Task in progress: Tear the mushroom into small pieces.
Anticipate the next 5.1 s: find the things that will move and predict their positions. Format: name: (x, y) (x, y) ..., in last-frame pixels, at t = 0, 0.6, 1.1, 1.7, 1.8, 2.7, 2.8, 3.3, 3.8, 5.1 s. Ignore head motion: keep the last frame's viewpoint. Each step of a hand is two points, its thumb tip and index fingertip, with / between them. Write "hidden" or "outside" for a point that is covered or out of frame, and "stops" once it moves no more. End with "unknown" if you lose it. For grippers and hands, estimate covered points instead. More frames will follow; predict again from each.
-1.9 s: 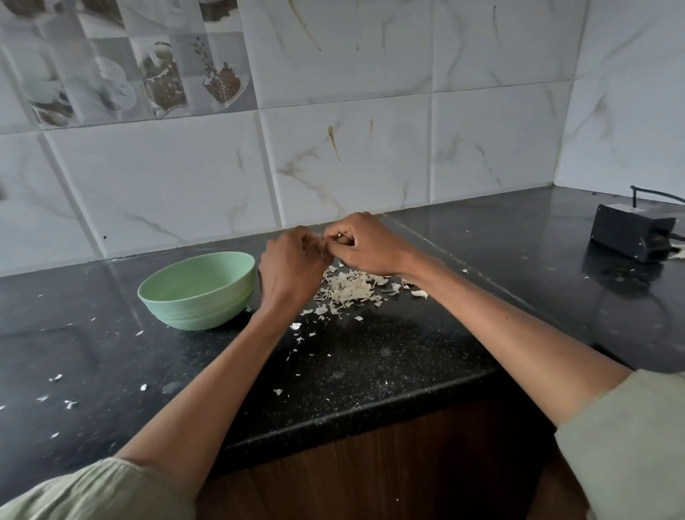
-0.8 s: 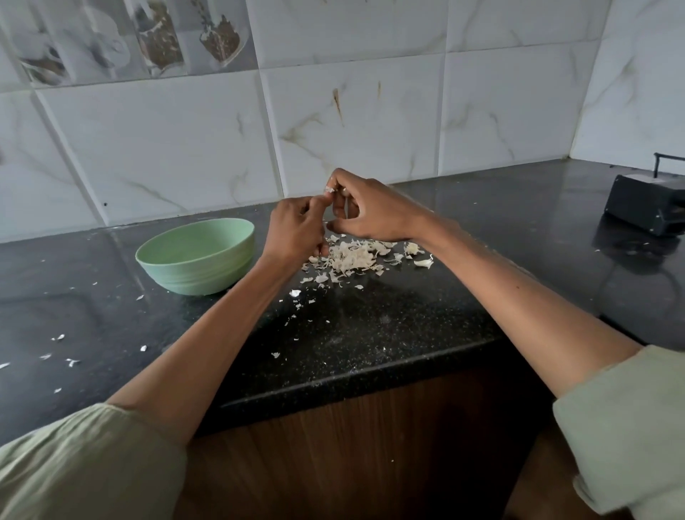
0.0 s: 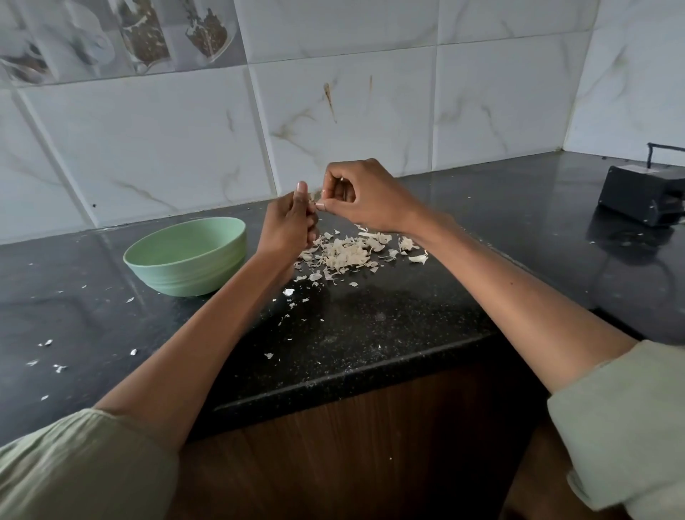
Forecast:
small pale mushroom piece: (315, 201) (321, 199) (325, 201) (322, 194) (322, 193) (323, 194) (322, 192) (323, 188) (330, 189) hidden
left hand: (304, 183)/(313, 215) (316, 203)/(339, 208) (320, 199)/(337, 211) (326, 197)/(323, 208) (327, 201)/(326, 208) (319, 193)/(325, 205) (317, 193)/(324, 205) (316, 189)/(321, 200) (325, 189)/(327, 199) (280, 199)/(276, 215)
right hand: (322, 205)/(330, 202) (325, 211)/(328, 199) (333, 204)/(331, 200) (337, 194)/(328, 194) (334, 193)/(329, 194) (331, 198)/(331, 190) (329, 198)/(330, 190) (330, 189)/(332, 186) (329, 191)/(337, 192) (331, 226)/(348, 227)

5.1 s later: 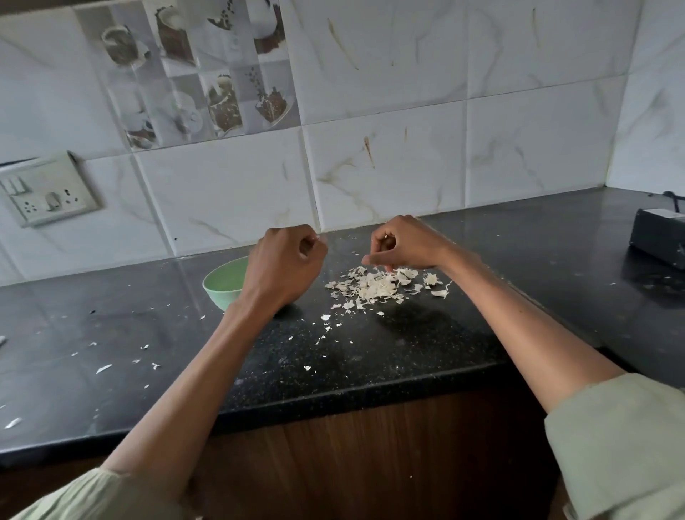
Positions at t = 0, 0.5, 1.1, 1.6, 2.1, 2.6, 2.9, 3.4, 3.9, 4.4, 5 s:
left hand: (321, 242)/(318, 254) (370, 253)/(369, 261) (383, 283)/(383, 277) (360, 262)/(367, 268) (371, 269)/(373, 273) (363, 273)/(365, 281) (371, 274)/(369, 275) (370, 257)/(367, 273) (361, 257)/(363, 269) (356, 243)/(355, 245) (348, 243)/(352, 246)
right hand: (363, 263)/(378, 263) (393, 260)/(394, 254) (412, 262)/(408, 273) (379, 282)/(379, 268) (389, 277)/(392, 270) (393, 277)/(398, 270) (395, 280)/(396, 272) (388, 289)/(386, 284) (388, 259)/(387, 258) (361, 243)/(364, 237) (360, 244)/(365, 240)

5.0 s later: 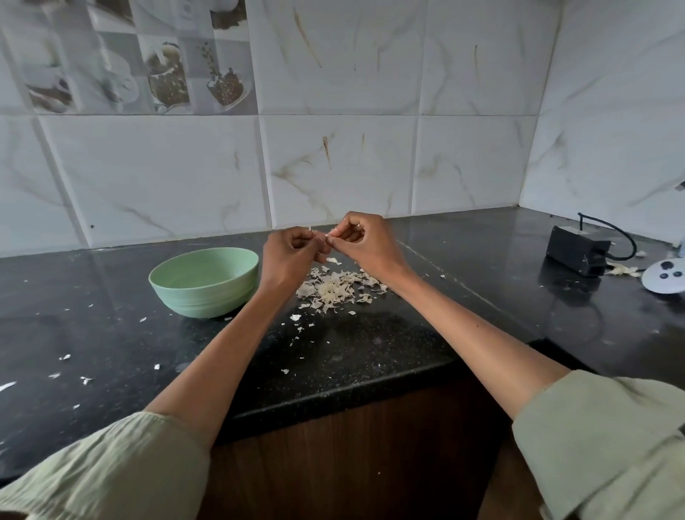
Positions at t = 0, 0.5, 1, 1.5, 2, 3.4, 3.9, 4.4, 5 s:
right hand: (330, 243)/(334, 239) (327, 240)/(333, 237) (327, 238)/(332, 236) (329, 242)/(327, 236) (329, 237)/(326, 227) (337, 236)/(337, 234) (338, 235)/(337, 237) (336, 235)/(336, 237) (333, 233)/(342, 244)

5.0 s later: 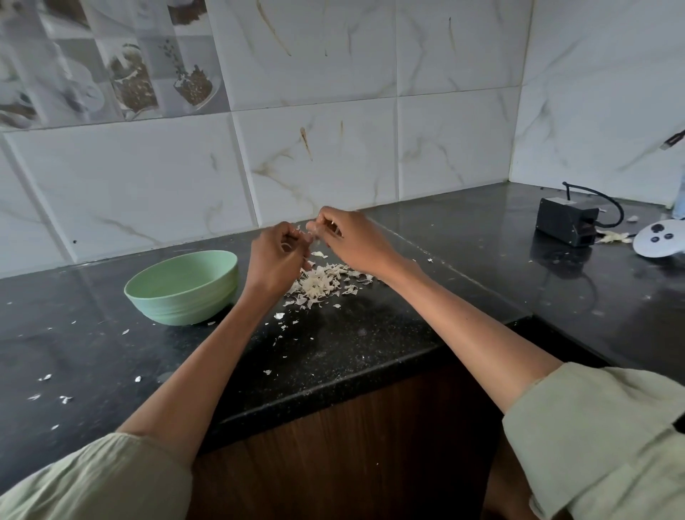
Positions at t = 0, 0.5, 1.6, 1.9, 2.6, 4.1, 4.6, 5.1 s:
small pale mushroom piece: (309, 233) hidden (312, 221) (316, 212) hidden hidden hidden hidden
left hand: (309, 236)/(305, 247) (296, 219)/(310, 242) (303, 229)/(305, 241) (319, 233)/(322, 254) (189, 227)/(206, 221) (332, 263)/(325, 253) (327, 255)/(322, 242) (313, 258)/(322, 255)
right hand: (312, 226)/(323, 237) (306, 221)/(318, 243) (320, 213)/(315, 237) (323, 211)/(321, 219) (221, 249)/(218, 246) (337, 248)/(338, 249) (339, 241)/(340, 237) (374, 235)/(369, 241)

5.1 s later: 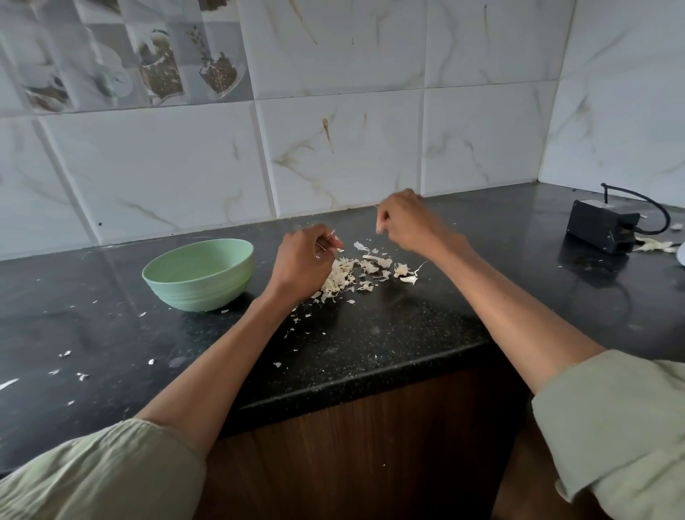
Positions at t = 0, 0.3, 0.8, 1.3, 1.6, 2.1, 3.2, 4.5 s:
small pale mushroom piece: hidden hidden hidden (333, 223) (331, 225) (330, 224) (329, 221) (339, 209)
left hand: (329, 251)/(338, 248) (330, 248)/(338, 246) (332, 248)/(338, 246) (330, 233)/(325, 233) (330, 230)/(324, 231) (325, 227)/(327, 231) stops
right hand: (393, 231)/(387, 237) (369, 222)/(370, 221) (379, 252)/(379, 254) (343, 229)/(341, 219) (339, 228)/(341, 216) (337, 229)/(342, 222) (338, 223)/(338, 215) (345, 207)/(340, 209)

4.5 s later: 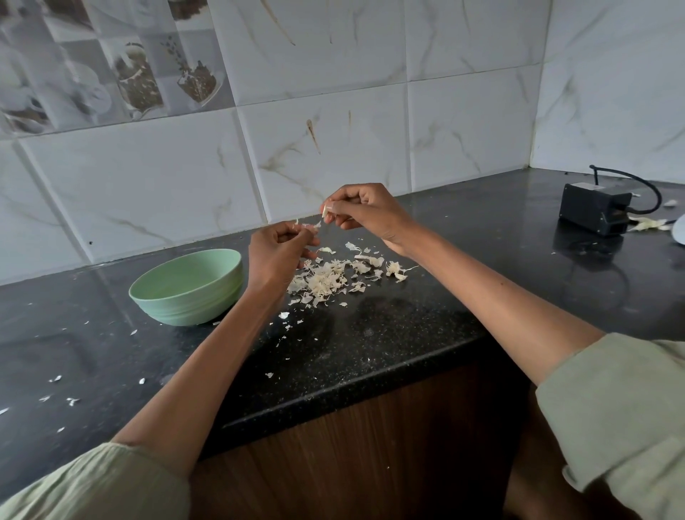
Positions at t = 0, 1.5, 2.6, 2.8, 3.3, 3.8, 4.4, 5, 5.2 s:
small pale mushroom piece: (325, 211) (324, 221) (324, 223) (322, 224) (317, 227) (313, 221) (313, 219) (329, 211) (328, 214)
left hand: (312, 228)/(310, 235) (309, 233)/(324, 242) (320, 222)/(321, 229) (317, 224)/(320, 234) (320, 227)/(320, 236) (320, 223)/(316, 233) (313, 221)/(316, 228) (323, 225)/(322, 247) (346, 250)/(331, 250)
right hand: (331, 209)/(326, 211) (321, 216)/(327, 231) (332, 223)/(334, 235) (328, 225)/(332, 230) (325, 228)/(326, 222) (323, 226)/(323, 220) (323, 220)/(322, 216) (332, 212)/(329, 213) (331, 216)/(329, 216)

